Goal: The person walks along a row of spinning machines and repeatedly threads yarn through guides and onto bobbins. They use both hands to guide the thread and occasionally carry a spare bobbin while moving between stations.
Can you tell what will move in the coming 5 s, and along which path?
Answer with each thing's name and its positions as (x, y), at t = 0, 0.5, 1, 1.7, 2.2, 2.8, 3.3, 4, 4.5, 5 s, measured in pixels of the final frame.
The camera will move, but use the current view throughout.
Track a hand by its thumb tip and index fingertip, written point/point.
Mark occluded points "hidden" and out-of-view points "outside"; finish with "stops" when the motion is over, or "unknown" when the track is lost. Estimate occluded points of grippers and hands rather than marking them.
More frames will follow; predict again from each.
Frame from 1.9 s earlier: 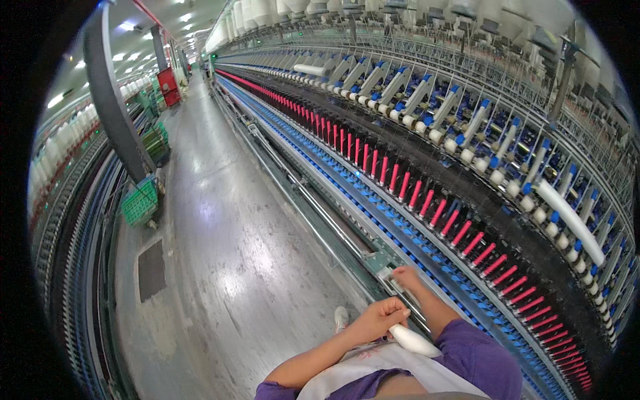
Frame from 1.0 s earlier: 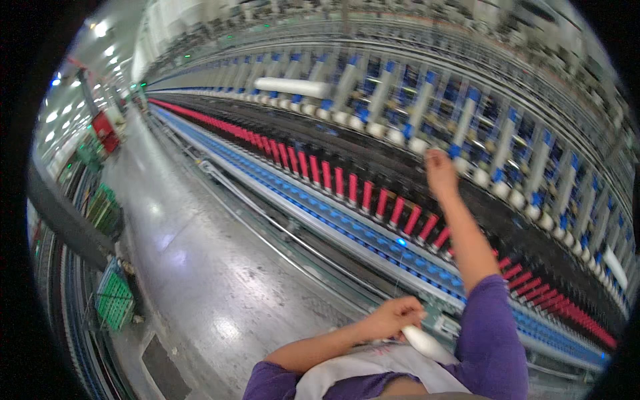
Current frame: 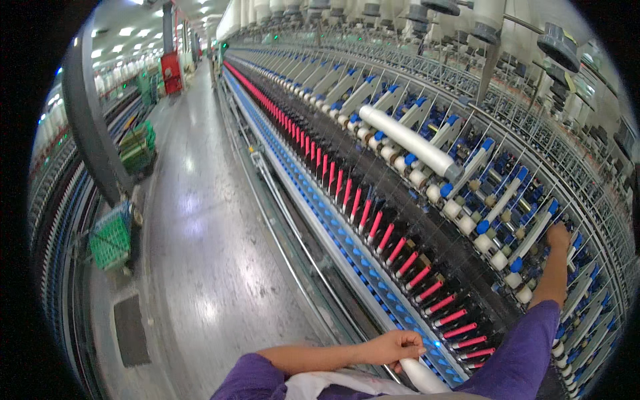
white yarn bobbin with pink tip: (423, 376) (426, 387) outside stops
left hand: (424, 351)/(417, 356) (443, 358)/(438, 362) (521, 300)/(528, 294) (532, 263)/(537, 258) (519, 269)/(526, 270) (485, 366)/(485, 377) (447, 342)/(443, 344) (436, 336)/(433, 339) (440, 325)/(441, 323) (419, 350)/(420, 340)
right hand: (554, 229)/(559, 225) (545, 249)/(552, 241) (416, 352)/(414, 349) (424, 354)/(422, 353) (424, 354)/(421, 353) (434, 347)/(441, 338) (435, 348)/(445, 338) (447, 341)/(448, 340) (460, 349)/(458, 344) (452, 336)/(452, 335)

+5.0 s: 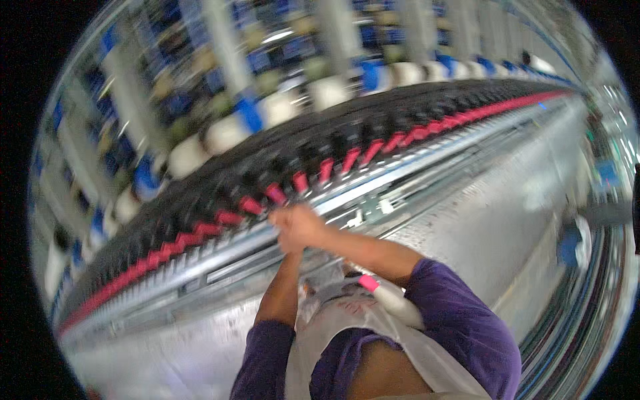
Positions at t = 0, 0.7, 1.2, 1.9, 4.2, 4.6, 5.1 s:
white yarn bobbin with pink tip: (392, 301) (385, 325) (371, 359) (406, 332) (208, 293) stops
left hand: (300, 225)/(287, 220) (363, 352)/(383, 335) (354, 390)/(378, 367) (402, 354)/(411, 330) outside outside outside
right hand: (280, 229)/(279, 225) (295, 192)/(294, 186) (234, 85)/(238, 81) (282, 270)/(289, 267) (176, 346)/(176, 344) (155, 397)/(156, 395) (132, 373)/(133, 373)

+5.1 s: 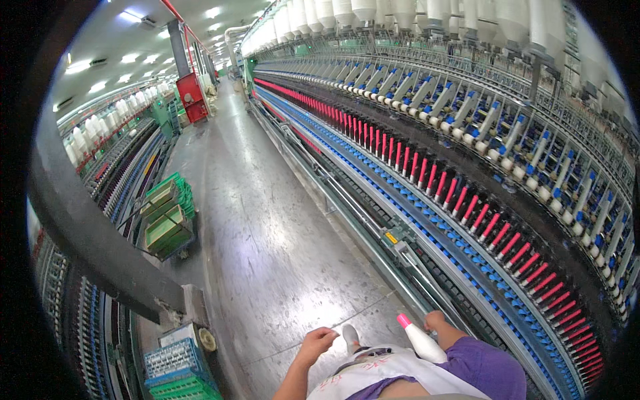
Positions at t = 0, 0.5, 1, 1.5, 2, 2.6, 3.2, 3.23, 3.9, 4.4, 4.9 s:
white yarn bobbin with pink tip: (422, 340) (422, 340) (422, 340) (422, 340) (422, 340) (283, 101) (284, 94) stops
left hand: (334, 334)/(335, 336) (270, 231)/(272, 235) (258, 163)/(258, 166) (271, 129)/(271, 130) (270, 111)/(270, 112) (283, 91)/(283, 93) (282, 85)/(282, 86) (282, 85)/(282, 86) (303, 82)/(305, 81) (306, 81)/(306, 82) (301, 89)/(301, 89)
right hand: (423, 323)/(424, 324) (338, 233)/(339, 234) (321, 201)/(324, 202) (314, 164)/(316, 166) (289, 130)/(289, 131) (299, 84)/(300, 83) (319, 66)/(322, 63) (319, 65)/(322, 62) (298, 88)/(299, 88) (300, 90)/(301, 90) (305, 83)/(307, 84)

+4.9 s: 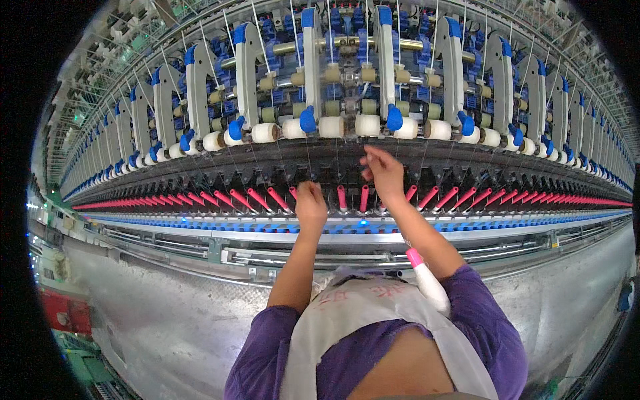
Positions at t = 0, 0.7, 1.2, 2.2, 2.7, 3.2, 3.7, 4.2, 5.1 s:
left hand: (317, 184)/(312, 184) (328, 139)/(327, 134) (329, 140)/(328, 138) (325, 168)/(322, 157) (365, 111)/(371, 100) (356, 91)/(355, 88) (342, 105)/(352, 101) (350, 105)/(356, 97) (350, 258)/(354, 260)
right hand: (369, 156)/(365, 152) (361, 135)/(361, 140) (374, 176)/(372, 177) (361, 132)/(362, 138) (364, 221)/(365, 224) (367, 219)/(368, 219) (367, 220)/(367, 221) (373, 224)/(373, 232) (369, 236)/(369, 240)

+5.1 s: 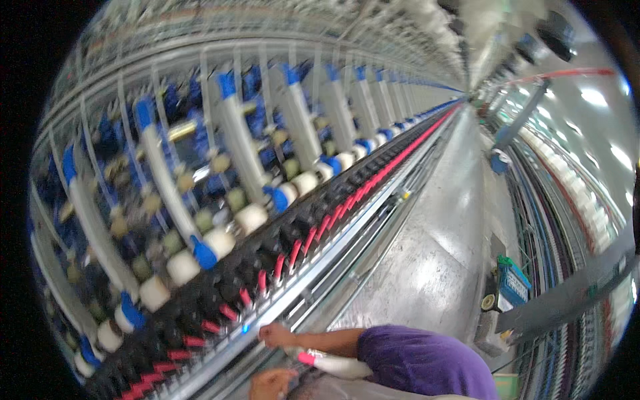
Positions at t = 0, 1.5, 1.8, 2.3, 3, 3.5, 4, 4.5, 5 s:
white yarn bobbin with pink tip: (337, 365) (337, 365) (337, 365) (337, 365) (337, 365) (337, 365) (352, 379) (332, 348) (299, 384)
left hand: (271, 377)/(275, 374) (245, 336)/(243, 338) (242, 322)/(246, 326) (227, 307)/(230, 305) (247, 323)/(233, 316) (309, 361)/(308, 353) outside/(367, 388) (340, 382)/(357, 368) outside
right hand: (259, 333)/(262, 336) (253, 343)/(241, 335) (251, 317)/(252, 317) (259, 314)/(253, 312) (277, 319)/(270, 319) (257, 301)/(254, 296) (243, 290)/(245, 283) (186, 203)/(193, 203) (147, 351)/(149, 346)

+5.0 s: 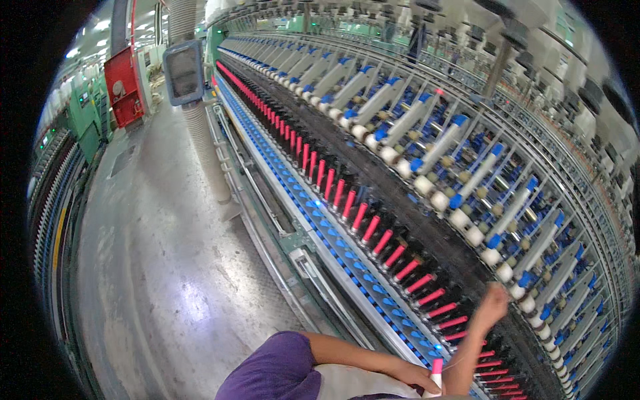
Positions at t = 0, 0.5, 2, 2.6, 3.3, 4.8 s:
white yarn bobbin with pink tip: (434, 381) (283, 283) stops
left hand: (438, 384)/(438, 396) (287, 240)/(296, 245) (382, 89)/(387, 87) (367, 122)/(372, 123) (279, 165)/(285, 163) (326, 187)/(326, 191)
right hand: (492, 283)/(488, 282) (306, 232)/(304, 240) (312, 189)/(311, 194) (319, 204)/(317, 208) (325, 201)/(329, 204) (326, 197)/(330, 195)

